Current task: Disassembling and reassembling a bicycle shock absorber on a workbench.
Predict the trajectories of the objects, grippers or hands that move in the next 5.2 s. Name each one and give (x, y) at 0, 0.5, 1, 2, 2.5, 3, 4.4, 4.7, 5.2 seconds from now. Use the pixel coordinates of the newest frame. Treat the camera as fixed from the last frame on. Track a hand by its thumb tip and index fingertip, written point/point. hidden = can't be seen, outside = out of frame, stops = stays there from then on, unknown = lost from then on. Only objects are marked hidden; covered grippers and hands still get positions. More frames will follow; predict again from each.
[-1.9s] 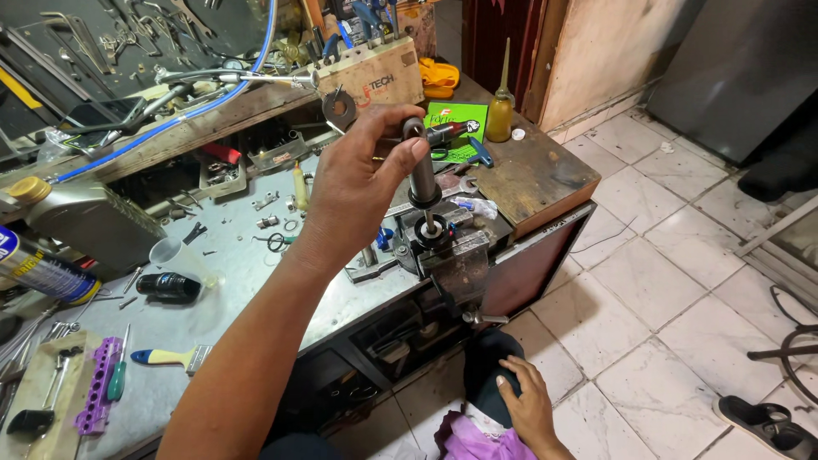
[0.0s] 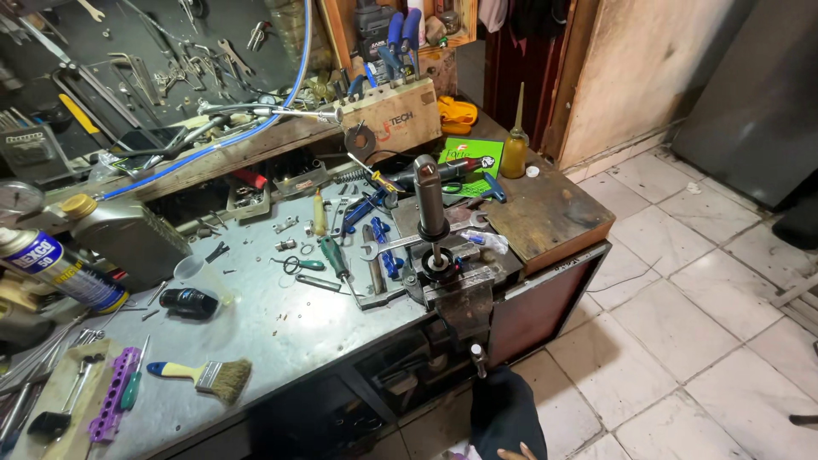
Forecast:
purple cleaning rag: (463, 454) (463, 454) (463, 454) outside (433, 418) (432, 451) (402, 449) (399, 442) outside
small white ring: hidden hidden hidden hidden hidden hidden (386, 415) (410, 420) (389, 390)

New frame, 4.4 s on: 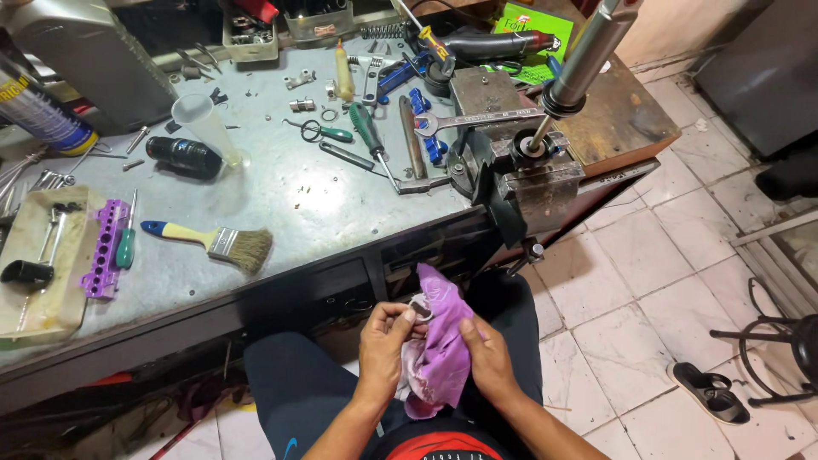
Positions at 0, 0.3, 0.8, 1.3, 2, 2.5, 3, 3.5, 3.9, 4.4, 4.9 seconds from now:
bicycle shock absorber: (562, 100) (562, 100) (562, 100) (562, 100) (562, 100) (562, 100) (562, 100) (562, 100) (565, 83) (563, 88) (561, 91)
purple cleaning rag: (438, 342) (435, 336) (475, 386) (469, 357) (478, 357) stops
small white ring: (419, 309) (442, 316) (426, 287) (456, 321) (506, 281) outside (616, 41) (573, 90) (564, 94) stops
left hand: (413, 313)/(411, 314) (434, 327)/(434, 330) (422, 297)/(421, 298) (444, 328)/(445, 326) (496, 283)/(493, 282) (673, 18)/(685, 14) (594, 33)/(601, 31) (548, 88)/(560, 66) (548, 88)/(554, 66) (544, 88)/(552, 63) (542, 85)/(555, 66)
right hand: (463, 323)/(447, 314) (450, 328)/(451, 342) (490, 385)/(492, 373) (474, 360)/(480, 378) (520, 282)/(515, 274) (697, 20)/outside (640, 40)/(635, 39) (606, 94)/(591, 96) (601, 103)/(588, 103) (593, 103)/(593, 99) (589, 102)/(588, 97)

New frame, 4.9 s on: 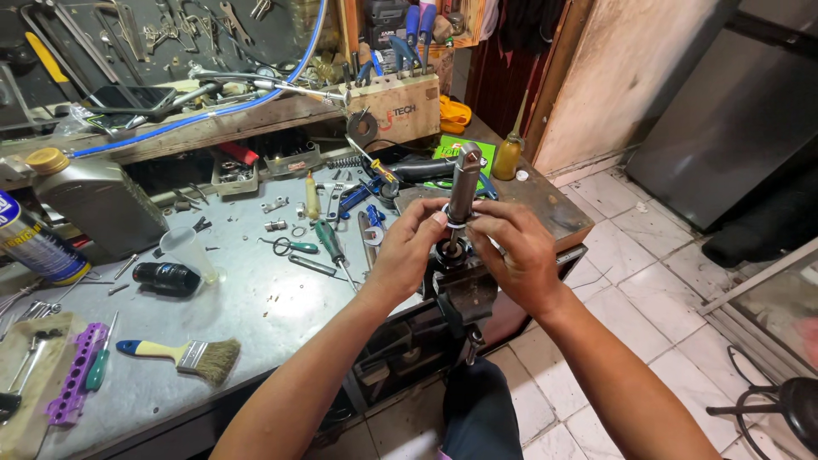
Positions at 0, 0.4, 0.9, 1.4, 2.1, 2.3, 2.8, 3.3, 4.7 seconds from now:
bicycle shock absorber: (456, 216) (456, 217) (457, 218) (457, 216) (457, 218) (456, 218) (457, 216) (459, 216) (392, 217)
small white ring: (455, 222) (454, 225) (456, 224) (456, 222) (457, 222) (456, 222) (456, 221) (460, 223) (402, 219)
left hand: (443, 213)/(452, 198) (445, 213)/(453, 198) (445, 215)/(452, 196) (452, 223)/(457, 191) (442, 212)/(448, 194) (441, 215)/(450, 195) (448, 223)/(449, 196) (450, 218)/(453, 199) (351, 198)/(341, 171)
right hand: (470, 225)/(467, 223) (472, 226)/(469, 227) (473, 226)/(477, 217) (468, 227)/(481, 199) (477, 228)/(474, 207) (483, 218)/(470, 200) (474, 252)/(475, 218) (512, 315)/(505, 310) (468, 323)/(472, 323)

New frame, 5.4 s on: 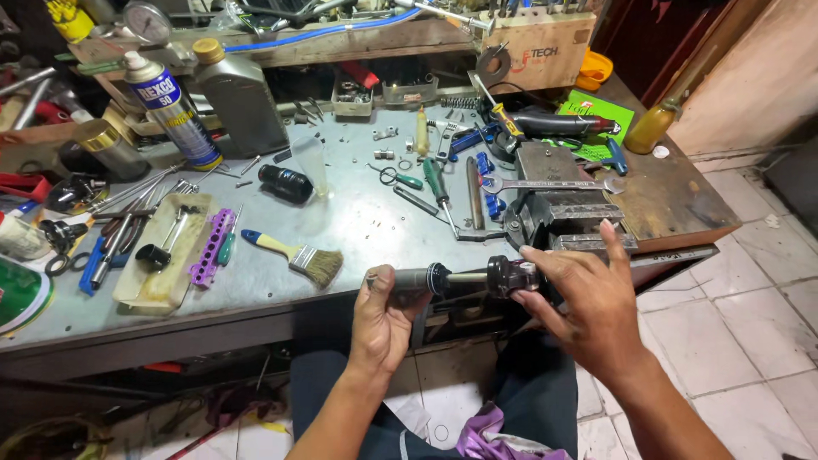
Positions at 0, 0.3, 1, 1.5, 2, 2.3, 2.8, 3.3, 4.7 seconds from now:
bicycle shock absorber: (441, 280) (448, 312) (433, 328) (439, 336) (444, 345) (433, 334) (433, 333) (444, 364) (445, 343)
purple cleaning rag: (505, 437) (505, 437) (505, 437) (505, 437) (505, 437) (505, 437) (508, 402) (475, 345) (470, 362)
small white ring: (433, 280) (445, 316) (433, 329) (439, 337) (443, 348) (432, 338) (433, 335) (443, 366) (447, 347)
left hand: (385, 271)/(388, 275) (430, 340)/(433, 323) (414, 340)/(449, 364) (420, 347)/(458, 372) (428, 359)/(451, 377) (425, 360)/(431, 352) (429, 360)/(427, 348) (438, 396)/(436, 375) (433, 336)/(438, 323)
right hand: (518, 291)/(528, 250) (495, 272)/(500, 260) (456, 332)/(440, 320) (454, 340)/(432, 334) (454, 356)/(430, 338) (458, 362)/(451, 350) (524, 382)/(516, 377) (467, 373)/(459, 358) (456, 371)/(446, 357)

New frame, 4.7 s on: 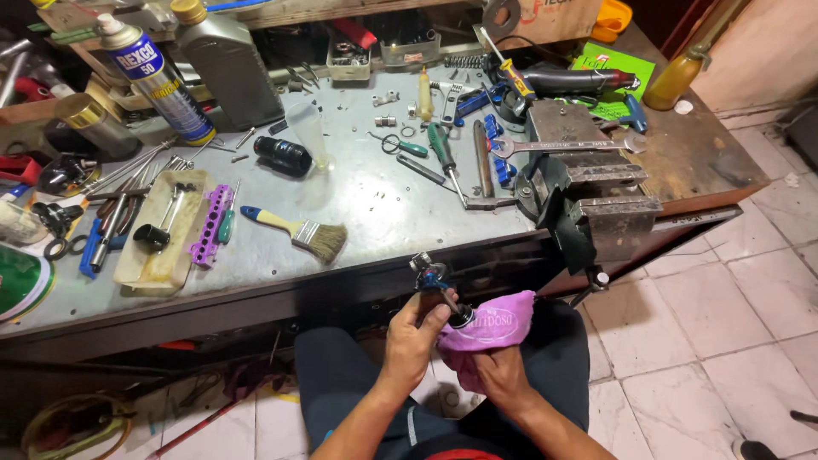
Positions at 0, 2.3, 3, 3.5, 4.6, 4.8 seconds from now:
bicycle shock absorber: (459, 314) (287, 446) (321, 398) (287, 388) (340, 357) (343, 356)
purple cleaning rag: (486, 332) hidden outside (370, 405) (356, 395) (353, 412)
small white ring: (461, 318) hidden (325, 402) (289, 389) (341, 360) (345, 358)
left hand: (448, 308)/(452, 294) (276, 436)/(273, 418) (341, 405)/(347, 376) (301, 393)/(318, 374) (329, 392)/(340, 372) (325, 392)/(336, 371)

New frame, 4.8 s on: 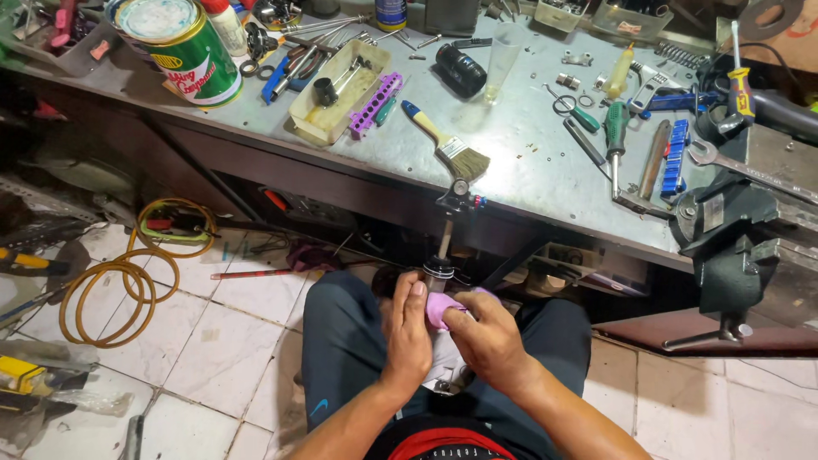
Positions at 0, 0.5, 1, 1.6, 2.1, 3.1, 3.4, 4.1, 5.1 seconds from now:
bicycle shock absorber: (440, 268) (450, 267) (447, 295) (451, 303) (443, 303) (432, 298) (468, 294) (547, 280) (541, 274)
purple cleaning rag: (454, 309) (446, 312) (476, 328) (473, 314) (475, 297) (506, 352) (525, 358) outside outside
small white ring: (440, 271) (450, 270) (446, 298) (450, 304) (442, 305) (432, 301) (467, 297) (545, 283) (538, 274)
left hand: (414, 288)/(425, 278) (414, 293)/(439, 282) (440, 311)/(448, 320) (449, 326)/(439, 303) (436, 323)/(430, 303) (423, 314)/(429, 310) (467, 315)/(468, 310) (545, 294)/(553, 296) (526, 289)/(524, 263)
right hand: (455, 314)/(449, 312) (459, 319)/(456, 311) (493, 305)/(495, 298) (488, 308)/(477, 307) (489, 308)/(487, 304) (531, 352)/(536, 331) (556, 373)/(566, 377) outside (641, 278)/(625, 246)

